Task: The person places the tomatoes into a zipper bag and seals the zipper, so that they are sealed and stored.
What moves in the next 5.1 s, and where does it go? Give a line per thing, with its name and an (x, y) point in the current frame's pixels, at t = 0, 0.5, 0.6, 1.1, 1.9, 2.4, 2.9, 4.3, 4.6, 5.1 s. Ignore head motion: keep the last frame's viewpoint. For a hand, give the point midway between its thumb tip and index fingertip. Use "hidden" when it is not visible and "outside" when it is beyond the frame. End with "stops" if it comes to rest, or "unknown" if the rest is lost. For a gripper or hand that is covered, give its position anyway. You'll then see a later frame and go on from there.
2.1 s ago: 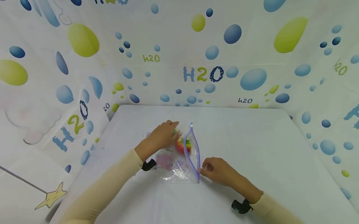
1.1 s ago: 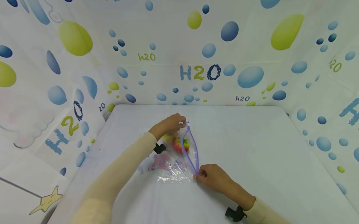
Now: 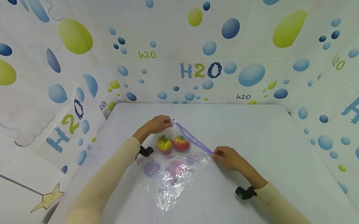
clear zipper bag with purple seal: (173, 162) (176, 165) (176, 165) (178, 163) (180, 162) (180, 162) (181, 163) (186, 164) stops
red and yellow tomato: (182, 142) (183, 142) (183, 141) (183, 138) (184, 146) (185, 145) (186, 148) (189, 151) stops
mostly yellow tomato: (165, 144) (166, 148) (167, 149) (167, 148) (166, 150) (167, 150) (168, 151) (172, 154) stops
left hand: (167, 126) (162, 129) (161, 129) (158, 129) (157, 129) (155, 129) (155, 130) stops
right hand: (209, 157) (213, 150) (213, 148) (213, 142) (212, 141) (214, 138) (215, 137) (209, 133) (191, 129) (162, 128)

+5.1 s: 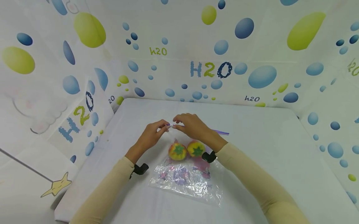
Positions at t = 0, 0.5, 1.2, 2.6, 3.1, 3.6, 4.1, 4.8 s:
right hand: (169, 125) (165, 127) (166, 128) (166, 130) (171, 131) (173, 130) (173, 131) (180, 131)

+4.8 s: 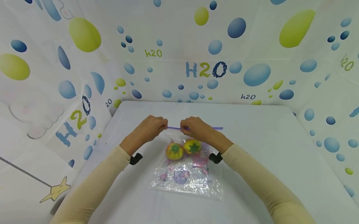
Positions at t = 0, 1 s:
clear zipper bag with purple seal: (189, 162) (181, 162)
red and yellow tomato: (192, 147) (184, 147)
mostly yellow tomato: (174, 151) (166, 151)
left hand: (162, 128) (153, 128)
right hand: (177, 131) (197, 131)

